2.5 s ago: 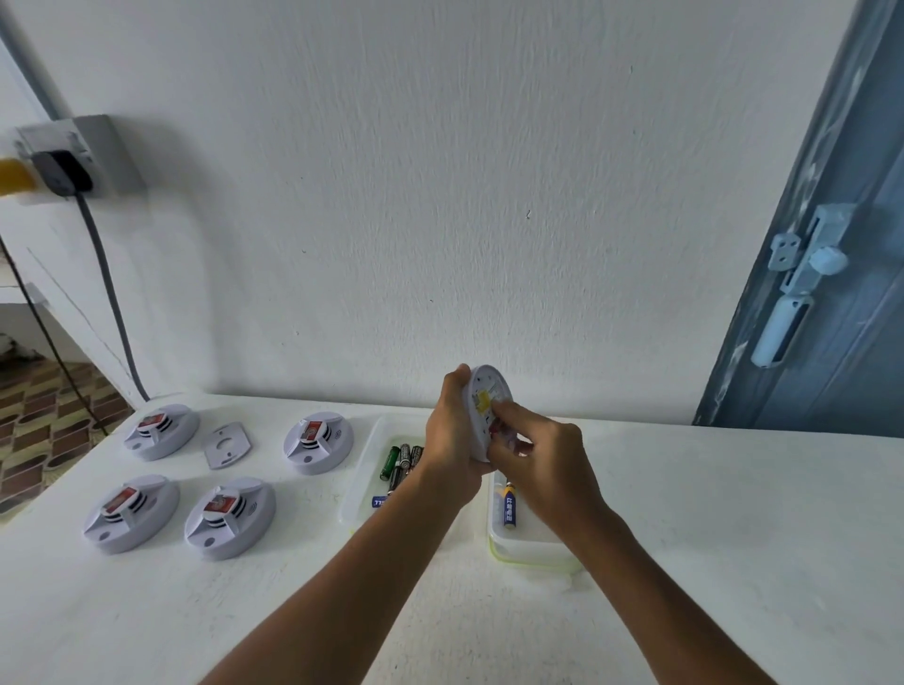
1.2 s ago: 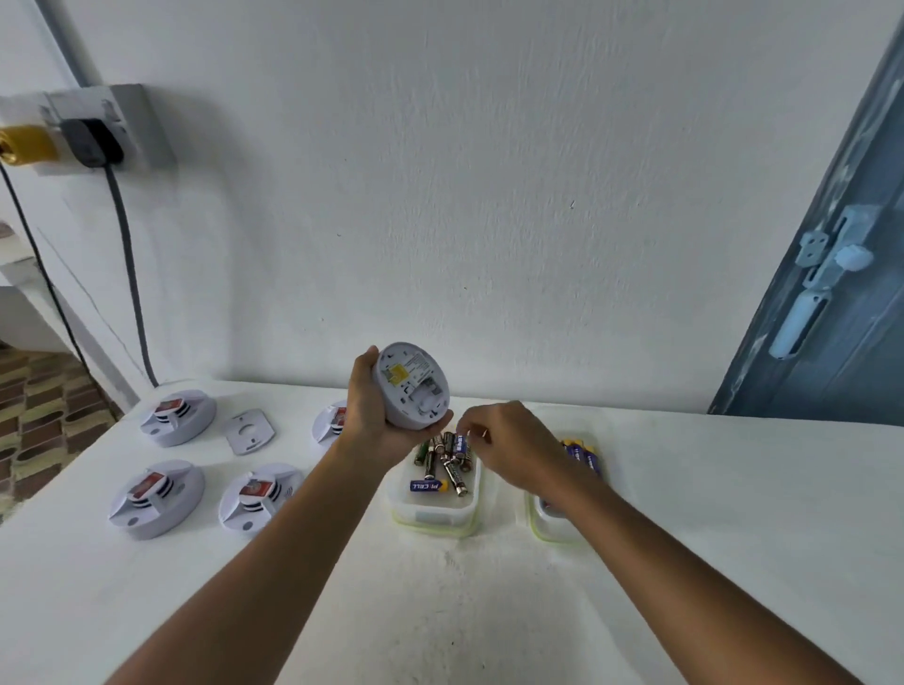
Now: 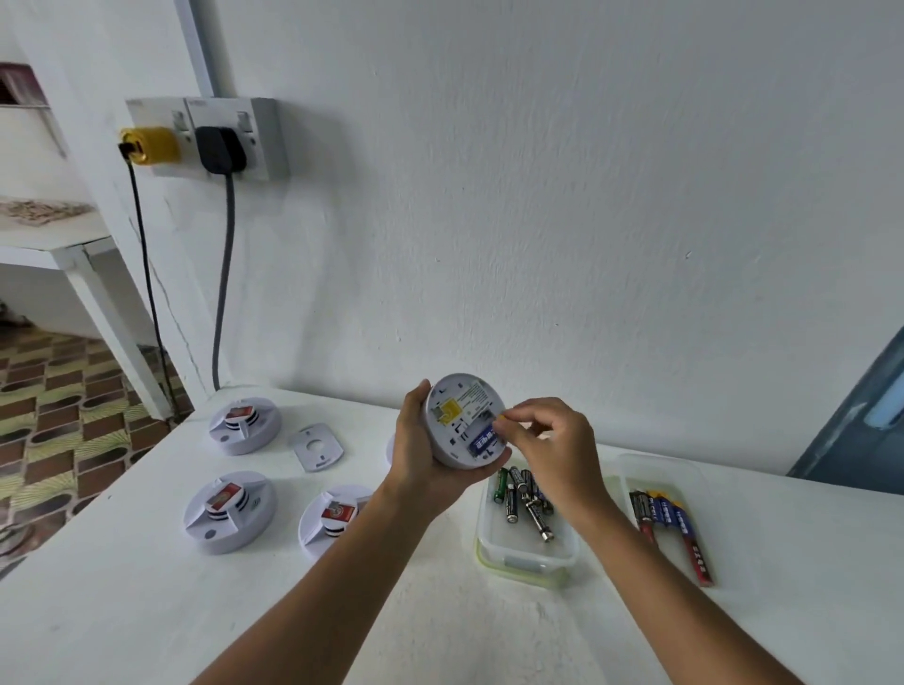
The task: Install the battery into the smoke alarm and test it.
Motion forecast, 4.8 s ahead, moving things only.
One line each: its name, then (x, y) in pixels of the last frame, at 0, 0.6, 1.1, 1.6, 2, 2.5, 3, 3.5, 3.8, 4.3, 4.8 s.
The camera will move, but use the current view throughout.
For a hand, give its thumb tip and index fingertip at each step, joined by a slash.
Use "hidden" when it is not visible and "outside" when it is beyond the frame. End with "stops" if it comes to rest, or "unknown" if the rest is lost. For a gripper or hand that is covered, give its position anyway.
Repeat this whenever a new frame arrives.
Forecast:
white round smoke alarm: (465, 421) (473, 400) (456, 415) (455, 425) (461, 425) (451, 421) (465, 415) (468, 416) (459, 418) (449, 431) (381, 453)
blue and yellow battery: (483, 441) (490, 419) (471, 432) (469, 442) (474, 447) (462, 442) (468, 441) (474, 440) (463, 445) (454, 458) (399, 474)
blue and yellow battery: hidden hidden hidden (524, 421) (485, 428) (465, 424) (474, 420) (470, 428) (460, 432) (450, 443) (391, 460)
left hand: (435, 387)/(480, 395) (440, 365)/(483, 373) (427, 381)/(466, 388) (429, 389)/(463, 399) (435, 391)/(474, 403) (426, 384)/(458, 401) (438, 379)/(471, 391) (438, 375)/(487, 391) (429, 378)/(480, 395) (419, 391)/(470, 409) (346, 419)/(394, 426)
right hand: (498, 421)/(500, 414) (536, 433)/(526, 392) (554, 476)/(533, 475) (504, 433)/(517, 403) (474, 435)/(488, 422) (466, 438)/(461, 421) (459, 431)/(491, 405) (469, 402)/(472, 385) (473, 419)/(471, 389) (466, 436)/(455, 404) (434, 417)/(424, 422)

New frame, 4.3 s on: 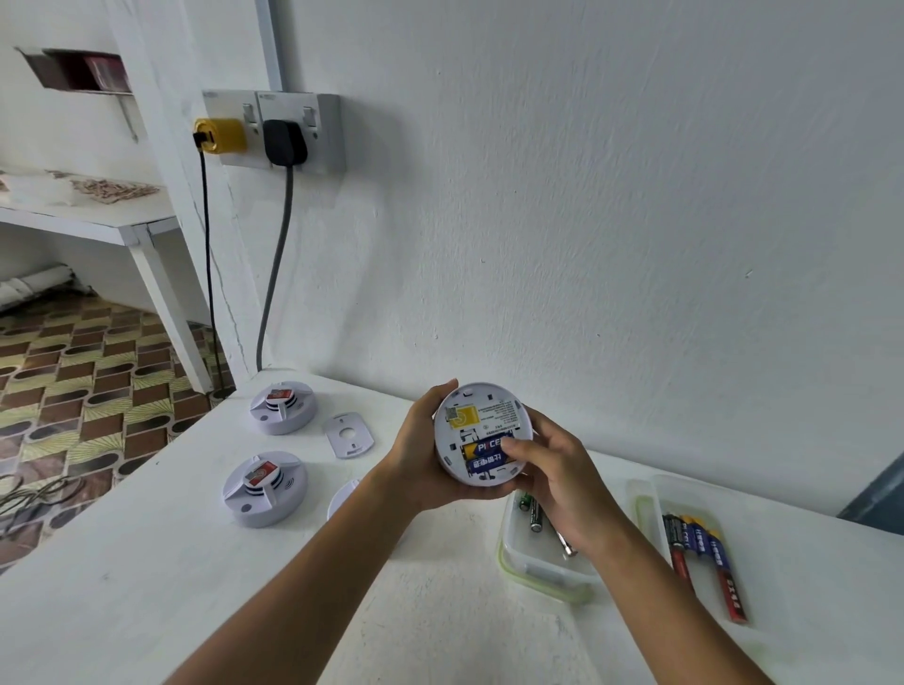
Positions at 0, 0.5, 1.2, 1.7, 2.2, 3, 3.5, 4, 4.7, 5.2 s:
white round smoke alarm: (483, 434) (414, 449) (243, 402) (252, 400) (240, 399) (223, 403) (225, 402) (240, 406) (233, 403) (232, 403)
white mounting plate: (349, 435) (349, 435) (316, 424) (309, 415) (214, 387) (188, 392) (184, 393) (189, 397) (195, 394) (183, 390)
blue and yellow battery: (487, 462) (430, 471) (259, 415) (267, 416) hidden hidden hidden hidden hidden hidden
blue and yellow battery: (483, 446) (423, 457) (254, 408) (261, 408) hidden hidden hidden hidden hidden hidden
left hand: (456, 391)/(507, 415) (383, 412)/(428, 423) (222, 372)/(264, 384) (237, 368)/(268, 381) (230, 362)/(274, 376) (225, 377)/(255, 384) (220, 366)/(251, 380) (222, 362)/(265, 383) (219, 363)/(257, 385) (216, 362)/(252, 382)
right hand: (500, 441)/(491, 407) (469, 419)/(459, 423) (335, 454)/(340, 446) (323, 446)/(342, 436) (237, 425)/(255, 385) (214, 420)/(240, 390) (206, 409)/(236, 376) (201, 396)/(243, 391) (218, 401)/(248, 378) (201, 402)/(247, 385)

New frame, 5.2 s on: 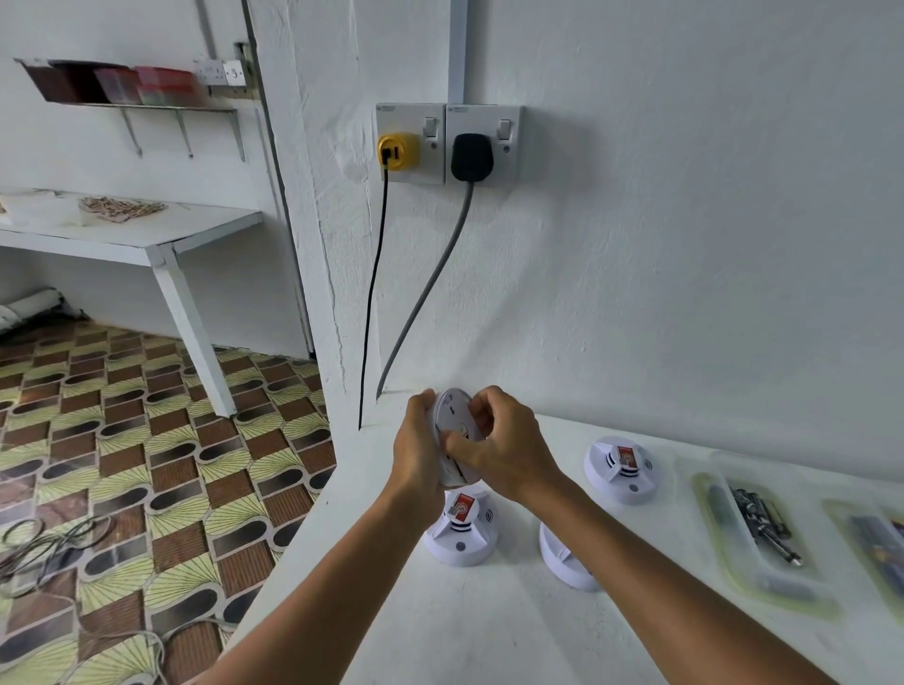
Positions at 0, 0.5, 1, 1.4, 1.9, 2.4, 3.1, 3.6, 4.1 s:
white round smoke alarm: (453, 435) (452, 438) (445, 432) (481, 449) (471, 584) (470, 601) stops
left hand: (430, 392)/(468, 411) (430, 402)/(465, 414) (417, 387)/(471, 407) (407, 381)/(450, 390) (434, 556)/(451, 527) (430, 598)/(444, 555) stops
right hand: (442, 438)/(464, 415) (441, 444)/(459, 422) (480, 401)/(476, 427) (534, 396)/(486, 403) (495, 603)/(470, 525) (475, 657)/(476, 546) stops

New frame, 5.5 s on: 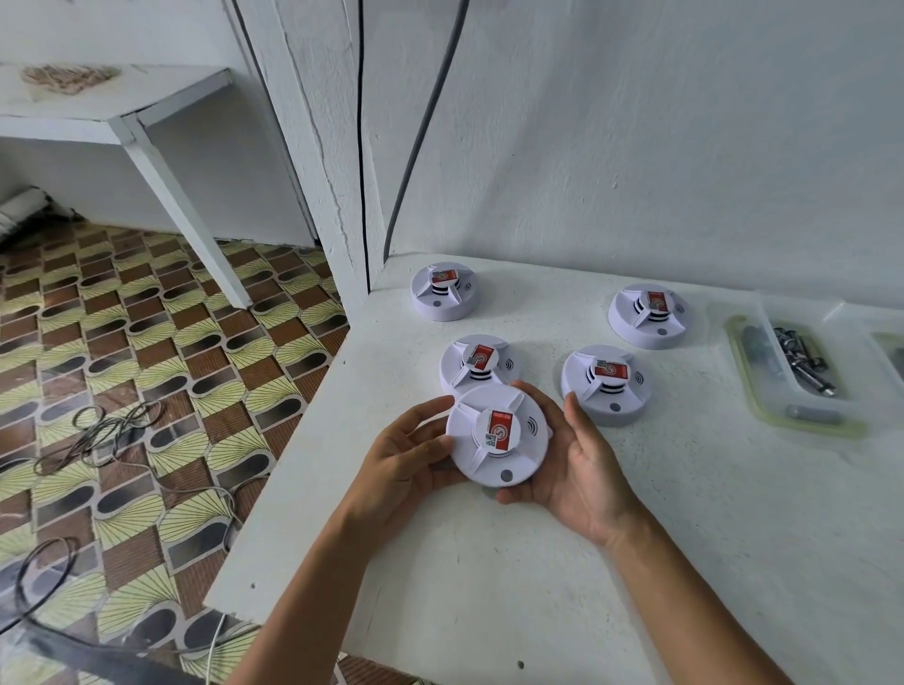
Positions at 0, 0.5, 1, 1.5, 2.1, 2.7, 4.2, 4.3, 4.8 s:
white round smoke alarm: (497, 435) (498, 434) (498, 434) (497, 434) (497, 434) (497, 434) (541, 274) (539, 290) (527, 304)
left hand: (453, 438)/(461, 401) (453, 439)/(461, 401) (446, 428)/(460, 401) (444, 429)/(460, 401) (444, 429)/(460, 402) (443, 431)/(459, 401) (500, 266)/(497, 244) (480, 284)/(477, 257) (466, 307)/(461, 274)
right hand: (560, 395)/(502, 382) (546, 404)/(499, 384) (543, 408)/(503, 385) (537, 407)/(498, 385) (535, 412)/(499, 384) (528, 418)/(499, 385) (523, 305)/(542, 257) (524, 316)/(540, 277) (513, 322)/(535, 272)

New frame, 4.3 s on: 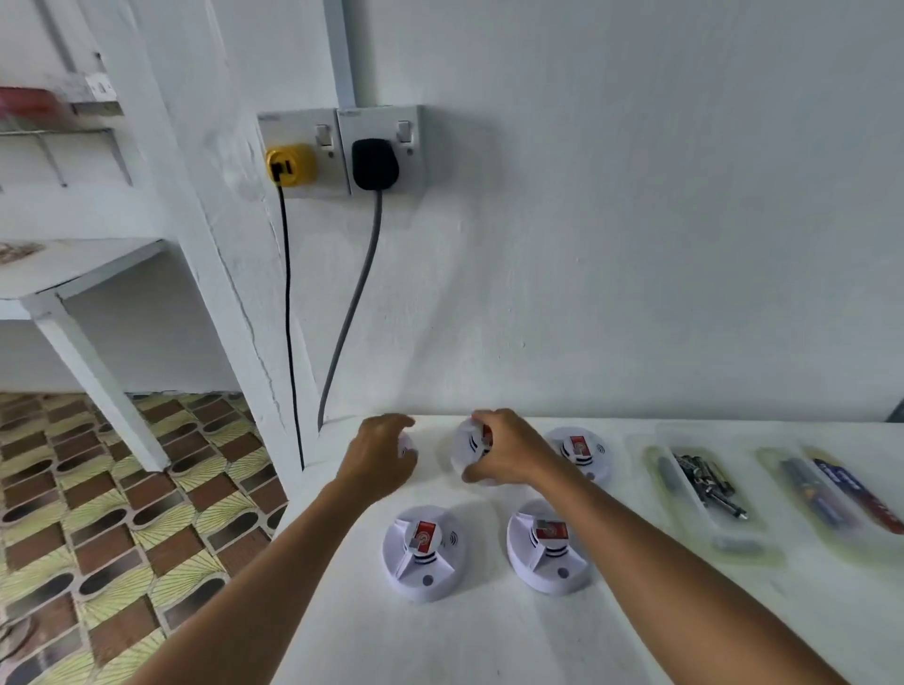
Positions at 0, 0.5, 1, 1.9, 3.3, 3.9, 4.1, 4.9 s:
white round smoke alarm: (578, 456) (578, 456) (582, 459) (584, 432) (742, 400) (874, 406) (840, 417) (803, 419)
white mounting plate: hidden hidden hidden (596, 427) (594, 470) stops
blue and yellow battery: hidden hidden hidden hidden (766, 424) (844, 448) (869, 456) (861, 505)
blue and yellow battery: hidden hidden hidden hidden (758, 410) hidden hidden (820, 426)
left hand: (416, 449)/(410, 421) (405, 471)/(398, 436) (589, 464)/(582, 442) (575, 399)/(598, 391) (746, 362)/(745, 369) outside/(860, 356) (872, 387)/(830, 365) (797, 385)/(810, 396)
right hand: (462, 481)/(472, 435) (453, 483)/(468, 425) (592, 390)/(594, 371) (603, 458)/(606, 414) (765, 423)/(765, 421) (856, 423)/(857, 423) (850, 437)/(866, 434) (841, 429)/(831, 407)

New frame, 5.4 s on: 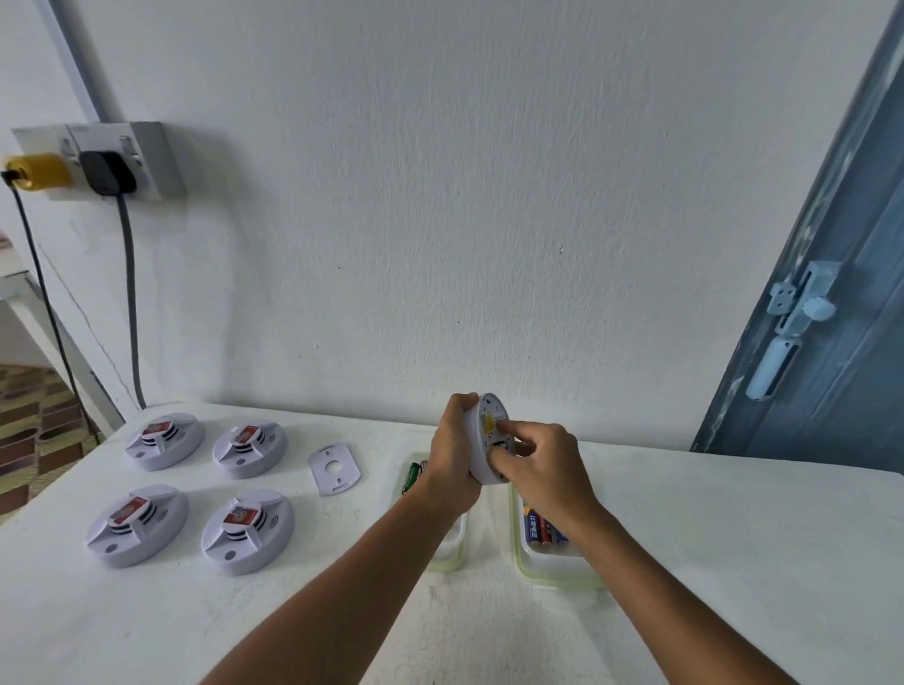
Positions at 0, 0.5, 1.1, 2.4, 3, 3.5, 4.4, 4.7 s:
white round smoke alarm: (487, 438) (476, 432) (447, 440) (360, 446) (364, 434) (363, 433) (340, 450) (342, 450)
blue and yellow battery: (500, 443) (543, 448) hidden hidden hidden hidden hidden hidden
black and silver battery: hidden hidden hidden (400, 441) (380, 454) (377, 453) (353, 469) (355, 467)
black and silver battery: hidden hidden hidden hidden hidden hidden (402, 485) (411, 453)
left hand: (479, 404)/(504, 423) (461, 396)/(484, 409) (429, 404)/(454, 416) (333, 410)/(375, 413) (334, 402)/(381, 400) (334, 403)/(377, 399) (318, 419)/(347, 420) (319, 417)/(349, 418)
right hand: (493, 448)/(494, 415) (536, 427)/(534, 422) (559, 479)/(554, 483) (408, 449)/(414, 434) (401, 433)/(395, 442) (384, 459)/(386, 443) (401, 463)/(399, 474) (409, 449)/(403, 444)

